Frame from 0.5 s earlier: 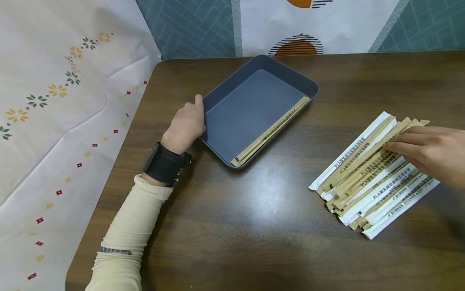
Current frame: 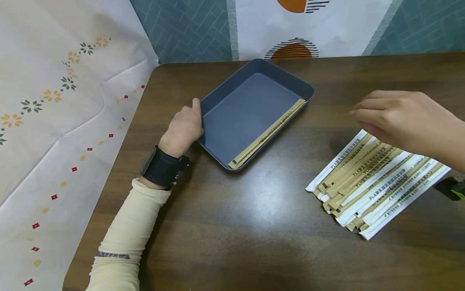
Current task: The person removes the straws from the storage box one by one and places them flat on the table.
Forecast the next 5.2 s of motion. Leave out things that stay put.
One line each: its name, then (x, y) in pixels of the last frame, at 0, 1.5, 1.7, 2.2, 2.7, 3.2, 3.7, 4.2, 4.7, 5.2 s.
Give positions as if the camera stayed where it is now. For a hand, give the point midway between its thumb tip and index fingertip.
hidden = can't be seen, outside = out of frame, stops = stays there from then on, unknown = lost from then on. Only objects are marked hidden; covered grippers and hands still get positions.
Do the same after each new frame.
brown paper-wrapped straw: (267, 132) (264, 126) (261, 121) (331, 123) hidden hidden hidden hidden hidden hidden
brown paper-wrapped straw: (270, 137) (270, 137) (270, 137) (270, 137) (270, 137) (270, 137) (270, 137) (267, 134) (266, 127) (269, 118)
right hand: (350, 121) (273, 115) (274, 110) (344, 115) unknown

